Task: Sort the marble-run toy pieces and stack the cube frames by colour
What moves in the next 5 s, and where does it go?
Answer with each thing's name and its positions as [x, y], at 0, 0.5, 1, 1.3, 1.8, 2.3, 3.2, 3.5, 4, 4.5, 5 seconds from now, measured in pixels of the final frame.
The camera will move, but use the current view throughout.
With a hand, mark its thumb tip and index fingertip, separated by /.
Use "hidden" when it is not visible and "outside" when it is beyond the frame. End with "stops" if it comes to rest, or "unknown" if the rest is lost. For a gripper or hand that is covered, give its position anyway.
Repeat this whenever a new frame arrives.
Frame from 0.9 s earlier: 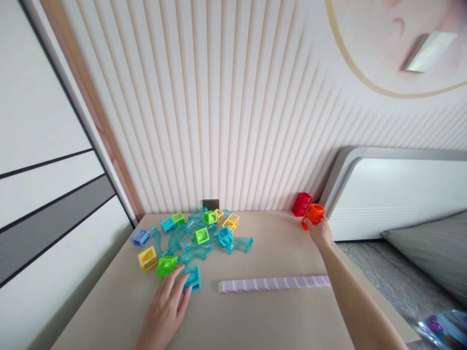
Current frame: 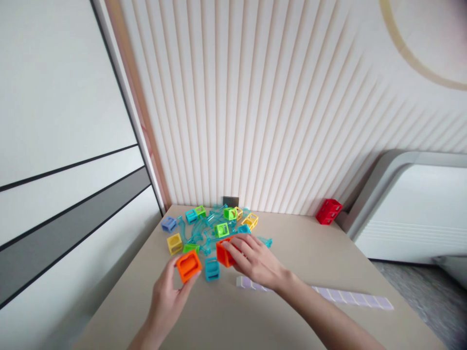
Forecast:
orange slotted cube frame: [189, 265] [163, 264] stops
orange cube frame: [225, 254] [236, 228] [223, 235] [268, 220] [265, 225] stops
orange cube frame: [237, 251] [231, 242] [204, 251] [198, 224] [194, 227] [189, 229] stops
red slotted cube frame: [333, 206] [333, 206] [333, 206] [333, 206] [333, 206] [335, 207] [221, 258] [148, 235] [147, 246] [159, 246] [159, 246]
red cube frame with round hole: [328, 212] [328, 212] [328, 212] [328, 212] [328, 212] [329, 212] [241, 257] [231, 255] [247, 241] [238, 252] [242, 252]
red cube frame: [323, 218] [323, 218] [323, 218] [323, 218] [323, 218] [324, 217] [275, 242] [242, 258] [242, 255] [231, 267] [204, 258]
left hand: [192, 270]/[185, 258] [168, 265]/[161, 255] [209, 253]/[204, 231] [199, 227]/[198, 215] [208, 227]/[208, 217] [225, 273]/[231, 269] [216, 266]/[215, 249] [156, 242]/[144, 234] [151, 247]/[145, 246] [184, 259]/[184, 240] [204, 261]/[201, 243]
right hand: [234, 258]/[221, 243] [237, 236]/[241, 217] [226, 243]/[226, 223] [267, 223]/[269, 212] [280, 222]/[284, 215] [324, 212]/[338, 213] [235, 266]/[229, 246] [235, 264]/[230, 245] [247, 246]/[252, 234] [237, 262]/[236, 244] [244, 263]/[241, 243]

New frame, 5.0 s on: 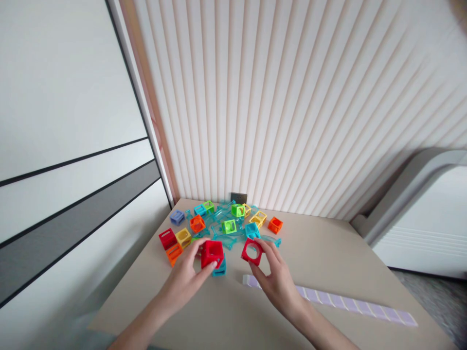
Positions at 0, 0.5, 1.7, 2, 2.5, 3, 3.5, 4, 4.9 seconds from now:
red cube frame with round hole: [252, 252] [240, 257] stops
red cube frame: [212, 255] [218, 202] stops
lilac snake twist puzzle: [328, 299] [328, 299] [325, 220] [271, 202] [280, 178] [287, 179] [321, 183] [283, 184] [287, 175]
left hand: [211, 256]/[209, 239] [219, 204]/[214, 199] [236, 220]/[239, 220] [238, 219]/[228, 223] [251, 211]/[248, 209] [257, 212]/[257, 214] [254, 205]/[249, 223] [236, 197]/[236, 206] [254, 206]/[256, 210]
right hand: [252, 263]/[250, 241] [243, 270]/[239, 246] [278, 220]/[272, 216] [273, 212]/[269, 213] [286, 199]/[279, 217] [277, 207]/[275, 204] [270, 218]/[261, 210] [277, 210]/[269, 197] [270, 218]/[269, 197]

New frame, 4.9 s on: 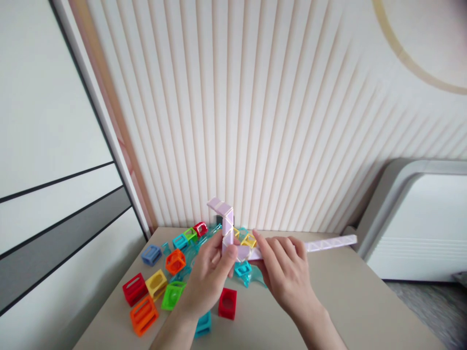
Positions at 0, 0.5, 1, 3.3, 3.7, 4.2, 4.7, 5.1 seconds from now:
lilac snake twist puzzle: [255, 254] [245, 247] [235, 262] [227, 238] [228, 257] [221, 270] [232, 236] [226, 243]
left hand: [235, 246]/[239, 247] [235, 258]/[239, 243] [229, 243]/[232, 233] unknown
right hand: [256, 259]/[252, 232] [254, 255]/[245, 231] [243, 259]/[236, 284] [239, 265]/[242, 280] [228, 282]/[231, 270] [226, 316]/[238, 314] [228, 271]/[236, 269] [233, 287]/[238, 298]

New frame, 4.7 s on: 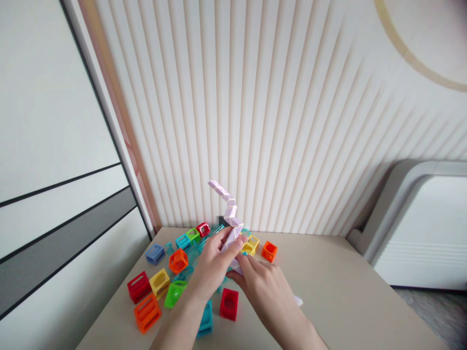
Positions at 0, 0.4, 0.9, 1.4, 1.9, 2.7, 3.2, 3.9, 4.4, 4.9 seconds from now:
lilac snake twist puzzle: [233, 236] [228, 242] [213, 238] [200, 220] [209, 219] [237, 236] [232, 244] [247, 266] [240, 257] [238, 291]
left hand: [242, 238]/[243, 230] [227, 241]/[239, 231] [208, 224]/[217, 217] [206, 224]/[208, 214] [223, 231]/[223, 223] [238, 243]/[246, 250] [250, 266]/[249, 240] [256, 269]/[260, 290] [245, 271]/[244, 275] [243, 311]/[236, 305]
right hand: [230, 271]/[238, 269] [234, 286]/[239, 298] [242, 271]/[254, 289] [239, 261]/[244, 283] [245, 265]/[230, 263] [277, 240]/[263, 250] [272, 231]/[264, 245] [273, 270]/[261, 266] [247, 277]/[240, 252] [263, 287]/[252, 250]

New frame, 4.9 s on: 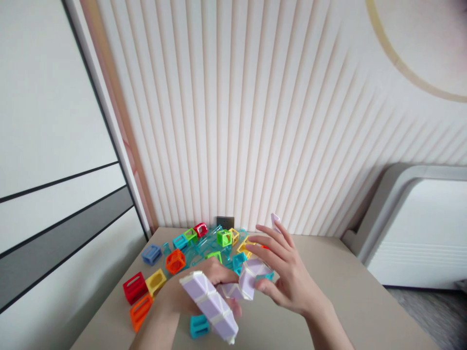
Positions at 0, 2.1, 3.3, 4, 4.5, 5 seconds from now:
lilac snake twist puzzle: [235, 290] [220, 231] [233, 243] [243, 241] [225, 236] [210, 238]
left hand: [240, 309]/[233, 304] [218, 222]/[206, 223] [234, 240]/[236, 230] [237, 243]/[248, 231] [217, 236]/[222, 228] unknown
right hand: [259, 285]/[249, 249] [240, 258]/[240, 232] [239, 321]/[244, 302] [255, 259]/[252, 232] [247, 252]/[240, 230] [241, 270]/[234, 252]

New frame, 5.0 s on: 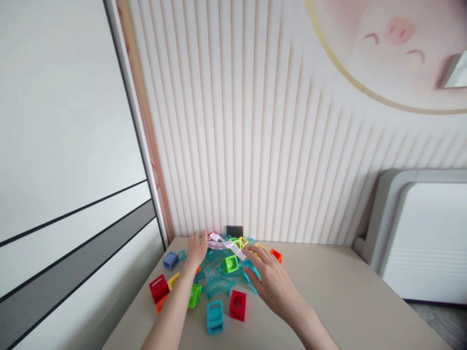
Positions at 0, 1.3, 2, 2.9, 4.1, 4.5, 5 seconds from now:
red cube frame with round hole: [238, 305] [238, 305] [238, 305] [233, 304] [244, 298] [243, 300] [239, 306]
teal slotted cube frame: [215, 317] [215, 317] [215, 317] [218, 305] [222, 297] [224, 301] [219, 299]
right hand: [248, 266]/[242, 251] [253, 333]/[246, 340] [254, 329]/[245, 332] [243, 318]/[232, 302] [245, 305]/[247, 307] [246, 302]/[245, 301] [243, 311]/[236, 303]

